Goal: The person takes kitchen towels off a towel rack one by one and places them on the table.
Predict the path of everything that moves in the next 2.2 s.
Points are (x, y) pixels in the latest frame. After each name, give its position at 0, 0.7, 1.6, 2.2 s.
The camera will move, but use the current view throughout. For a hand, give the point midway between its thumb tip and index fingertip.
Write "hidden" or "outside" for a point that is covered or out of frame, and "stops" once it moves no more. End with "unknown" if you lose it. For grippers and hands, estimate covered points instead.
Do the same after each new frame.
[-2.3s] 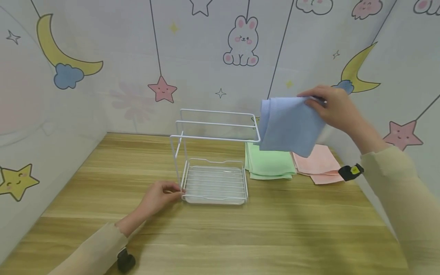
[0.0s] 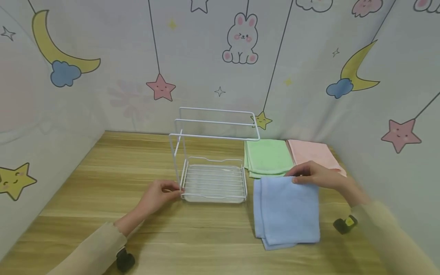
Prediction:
right hand: (284, 179) (276, 179) (274, 178) unknown

